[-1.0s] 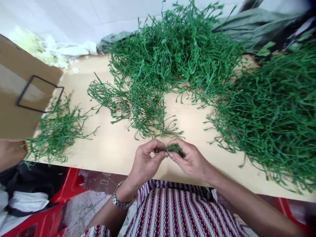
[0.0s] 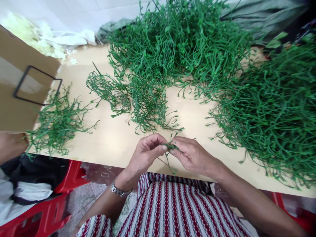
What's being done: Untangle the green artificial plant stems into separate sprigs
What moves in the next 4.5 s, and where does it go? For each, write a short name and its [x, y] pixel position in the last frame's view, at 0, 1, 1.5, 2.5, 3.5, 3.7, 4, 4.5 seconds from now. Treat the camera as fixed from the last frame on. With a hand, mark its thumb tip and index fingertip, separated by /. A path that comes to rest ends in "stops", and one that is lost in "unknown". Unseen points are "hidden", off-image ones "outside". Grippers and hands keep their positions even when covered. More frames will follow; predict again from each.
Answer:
small bunch of green sprigs: [170, 147] [210, 136] [222, 141] [180, 142] [187, 138] [189, 138] [184, 142] [174, 147]
left hand: [171, 147]/[167, 149] [156, 153]/[146, 161] [163, 131]/[158, 135] [168, 132]/[163, 136] [154, 124]/[156, 120] [154, 133]/[154, 126] [170, 147]/[170, 144] [167, 148]/[165, 148]
right hand: [170, 150]/[175, 156] [200, 135]/[205, 141] [215, 138]/[209, 138] [174, 145]/[176, 148] [180, 142]/[182, 145] [180, 141]/[182, 143] [176, 144]/[178, 145] [170, 151]/[167, 144]

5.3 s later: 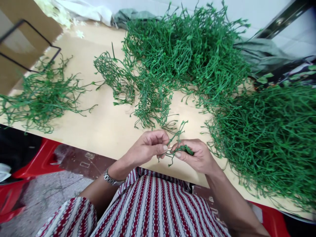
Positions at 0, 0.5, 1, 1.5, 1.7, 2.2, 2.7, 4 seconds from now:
small bunch of green sprigs: [183, 149] [183, 156] [212, 139] [183, 137] [183, 141] [184, 145] [180, 144] [155, 137]
left hand: [172, 147]/[168, 149] [170, 151]/[167, 157] [155, 135]/[154, 136] [172, 137]/[167, 138] [172, 136]/[166, 137] [172, 139]/[167, 139] [167, 141]/[168, 139] [138, 137]/[135, 140]
right hand: [173, 154]/[171, 154] [180, 156]/[178, 162] [207, 141]/[206, 144] [177, 139]/[172, 138] [172, 143]/[170, 140] [173, 144]/[171, 142] [170, 143]/[168, 142] [152, 140]/[155, 146]

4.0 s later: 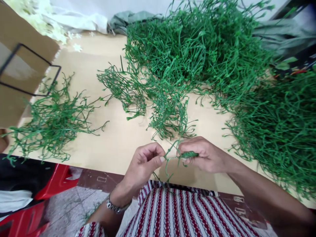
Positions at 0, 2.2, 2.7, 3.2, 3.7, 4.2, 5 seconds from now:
tangled clump of green stems: [169, 113] [169, 113] [169, 113] [169, 113] [173, 108] [184, 108] [183, 123]
right hand: [183, 159]/[188, 165] outside outside unknown

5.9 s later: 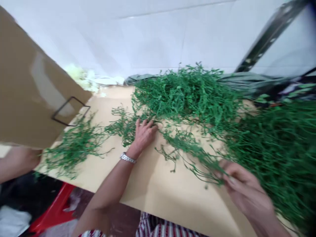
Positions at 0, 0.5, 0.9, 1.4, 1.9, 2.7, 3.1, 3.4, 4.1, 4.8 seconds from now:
tangled clump of green stems: [190, 151] [182, 151] [176, 151] [183, 159] [181, 155] [189, 167] [194, 168] [198, 168] [188, 167] [186, 170]
loose cluster of green stems: [122, 126] [122, 126] [129, 122] [128, 127] stops
left hand: [155, 131]/[158, 130] [154, 135]/[160, 130] [136, 134]/[136, 126] [168, 148]/[174, 143] [188, 181]/[202, 178] [174, 151]/[177, 150] [172, 147]/[172, 151] [187, 146]/[185, 151] [193, 166]/[191, 162] [184, 164]/[179, 169]

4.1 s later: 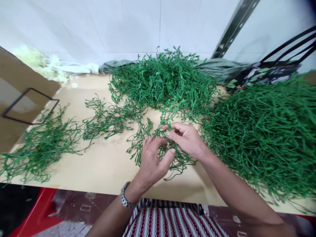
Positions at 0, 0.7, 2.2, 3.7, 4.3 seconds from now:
tangled clump of green stems: [165, 150] [163, 153] [155, 157] [158, 158] [161, 162]
left hand: [170, 149]/[169, 146] [162, 148]/[157, 153] [156, 155]/[154, 159] [159, 158]/[164, 161] [147, 142]/[150, 143]
right hand: [166, 132]/[164, 132] [167, 138]/[160, 133] [162, 149]/[154, 139] [160, 145]/[157, 141] [166, 144]/[160, 143]

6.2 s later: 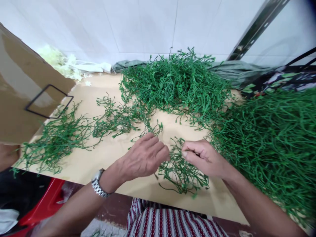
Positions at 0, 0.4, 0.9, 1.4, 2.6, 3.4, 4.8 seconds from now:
tangled clump of green stems: [181, 170] [188, 180] [182, 173] [167, 163] [172, 159] [161, 154] [192, 155]
left hand: [167, 156]/[163, 157] [170, 204]/[159, 202] [161, 166]/[165, 162] [141, 158]/[152, 163] [169, 148]/[171, 153] [158, 139]/[153, 138] [150, 120]/[150, 124]
right hand: [184, 155]/[191, 164] [203, 206]/[227, 222] [189, 175]/[195, 185] [173, 155]/[167, 152] [178, 147]/[175, 147] [180, 151]/[177, 154] [203, 150]/[201, 156]

